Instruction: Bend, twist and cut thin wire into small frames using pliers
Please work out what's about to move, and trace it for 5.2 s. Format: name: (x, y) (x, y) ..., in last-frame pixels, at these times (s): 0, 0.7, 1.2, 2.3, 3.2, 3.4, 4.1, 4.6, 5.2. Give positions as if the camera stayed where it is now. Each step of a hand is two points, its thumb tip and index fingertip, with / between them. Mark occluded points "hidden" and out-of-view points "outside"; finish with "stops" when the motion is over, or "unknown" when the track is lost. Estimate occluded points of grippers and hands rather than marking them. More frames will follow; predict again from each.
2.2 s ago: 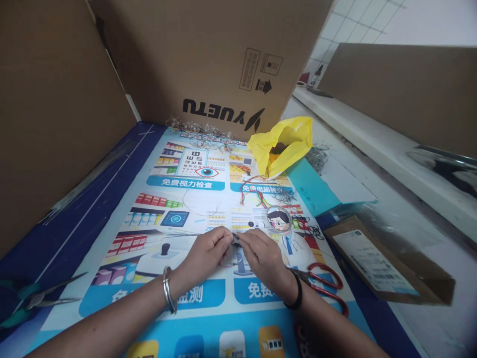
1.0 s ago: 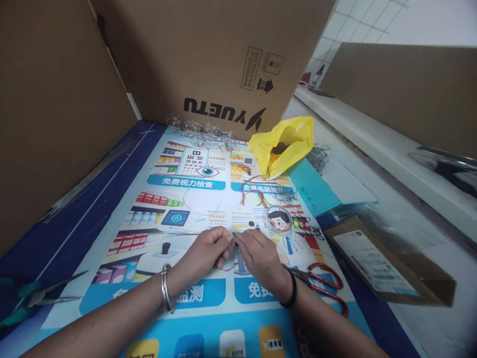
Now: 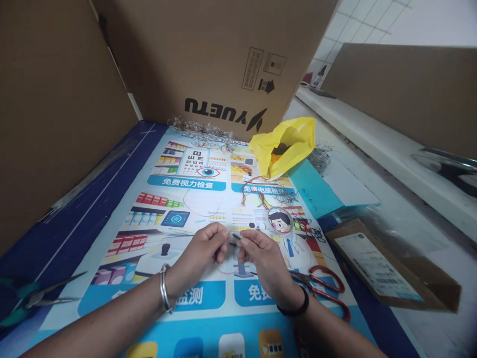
yellow-handled needle-nose pliers: (246, 247) (246, 249) (246, 248) (248, 247) (252, 247) (252, 246) (255, 247) (259, 244) (260, 244)
left hand: (230, 230)/(225, 243) (232, 238)/(229, 248) (233, 238)/(229, 250) (233, 235)/(235, 241) (230, 242)/(235, 238) (229, 240)/(234, 239) (231, 242)/(237, 242) (231, 241)/(235, 242) (230, 245)/(234, 249)
right hand: (243, 239)/(242, 235) (243, 244)/(237, 242) (241, 243)/(234, 242) (242, 243)/(237, 244) (241, 245)/(235, 244) (240, 245)/(234, 245) (238, 244)/(235, 243) (241, 243)/(237, 243) (243, 246)/(238, 247)

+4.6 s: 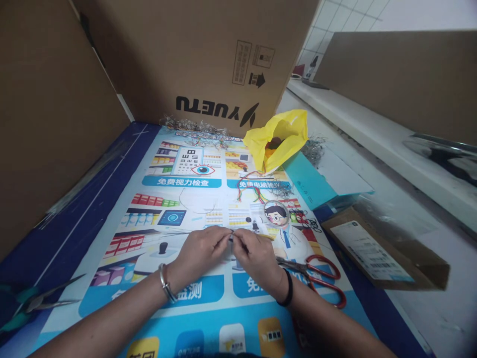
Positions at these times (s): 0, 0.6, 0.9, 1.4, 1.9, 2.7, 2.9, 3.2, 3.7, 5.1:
yellow-handled needle-nose pliers: (255, 238) (256, 238) (256, 238) (256, 238) (256, 238) (249, 243) (247, 239) (253, 231) (242, 247) (244, 253)
left hand: (227, 236)/(231, 237) (226, 240)/(230, 244) (227, 240)/(231, 241) (226, 239)/(228, 244) (224, 240)/(226, 247) (222, 233)/(225, 232) (222, 232)/(225, 229) (219, 229)/(223, 228) (219, 231)/(222, 229) (220, 235)/(224, 232)
right hand: (237, 238)/(233, 237) (239, 240)/(234, 242) (238, 239)/(235, 242) (238, 241)/(233, 242) (237, 240)/(234, 245) (254, 258)/(248, 236) (256, 249)/(248, 236) (256, 240)/(251, 237) (244, 248)/(244, 260) (246, 248)/(246, 267)

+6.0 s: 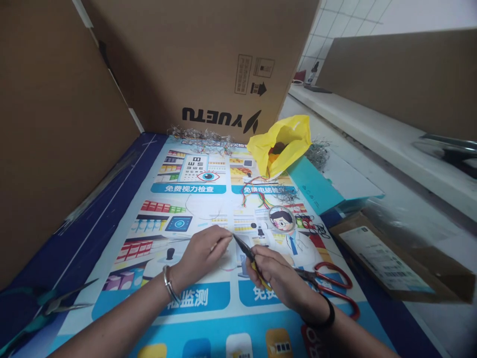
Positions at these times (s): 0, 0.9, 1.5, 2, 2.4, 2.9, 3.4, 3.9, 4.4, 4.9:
yellow-handled needle-nose pliers: (252, 259) (262, 245) (251, 239) (250, 241) (250, 242) stops
left hand: (227, 239)/(231, 242) (222, 235)/(224, 242) (224, 239)/(226, 247) (224, 241)/(227, 249) (224, 242)/(226, 250) stops
right hand: (255, 258)/(260, 273) (262, 254)/(260, 243) (265, 244)/(253, 233) (266, 244)/(252, 241) (265, 246)/(255, 246) (265, 247)/(260, 250) (266, 246)/(261, 244) stops

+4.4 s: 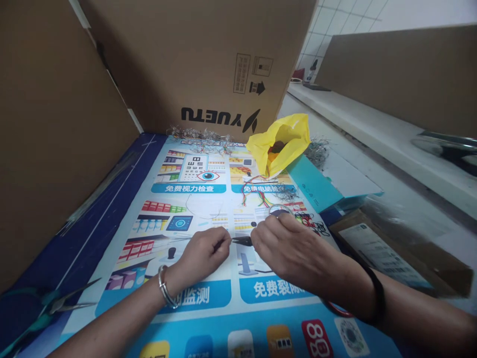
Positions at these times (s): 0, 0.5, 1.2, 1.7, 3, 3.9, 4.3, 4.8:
left hand: (225, 242)/(226, 251) (225, 243)/(226, 252) (225, 243)/(225, 252) (224, 242)/(225, 250) (227, 235)/(226, 244) (230, 229)/(228, 241) (230, 231)/(231, 243) (230, 231)/(228, 246)
right hand: (267, 245)/(265, 243) (264, 246)/(264, 244) (264, 246)/(265, 247) (265, 240)/(264, 238) (261, 239)/(260, 238) (249, 251)/(248, 241) stops

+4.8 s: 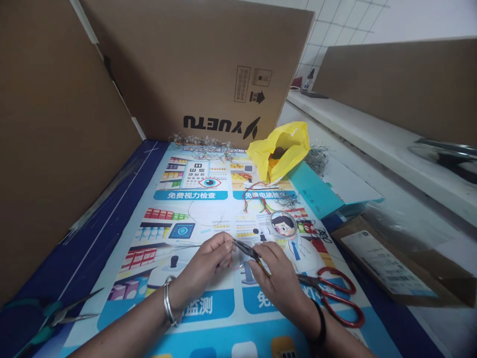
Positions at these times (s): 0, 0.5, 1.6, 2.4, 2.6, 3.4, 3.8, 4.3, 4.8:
left hand: (234, 240)/(231, 255) (233, 243)/(232, 256) (228, 251)/(237, 248) (230, 253)/(237, 250) (231, 253)/(238, 250) (231, 252)/(238, 251) (237, 250)/(241, 255) stops
right hand: (252, 261)/(251, 251) (254, 261)/(253, 262) (259, 258)/(249, 273) (258, 261)/(255, 277) (258, 261)/(255, 277) (256, 259)/(250, 274) (258, 262)/(250, 274) (256, 262)/(251, 276) (257, 263)/(253, 279)

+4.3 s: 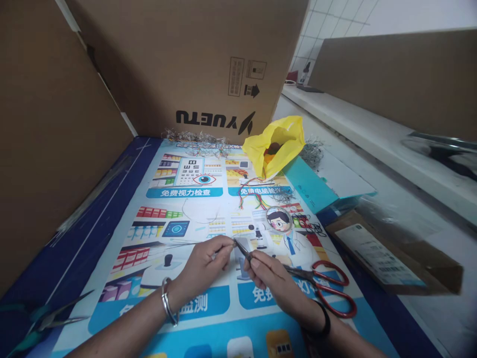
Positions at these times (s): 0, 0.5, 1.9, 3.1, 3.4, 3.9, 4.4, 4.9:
yellow-handled needle-nose pliers: (250, 259) (250, 258) (251, 244) (249, 244) (249, 246) (252, 249) (260, 241) (253, 260)
left hand: (230, 247)/(235, 252) (231, 247)/(238, 250) (226, 243)/(225, 254) (228, 243)/(224, 254) (230, 245)/(223, 256) (229, 250)/(225, 263) (226, 240)/(226, 250) (225, 246)/(230, 245)
right hand: (251, 259)/(245, 272) (252, 259)/(248, 275) (262, 248)/(253, 236) (263, 249)/(250, 238) (263, 252)/(250, 241) (257, 250)/(252, 245) (260, 247)/(257, 242) (250, 264)/(254, 270)

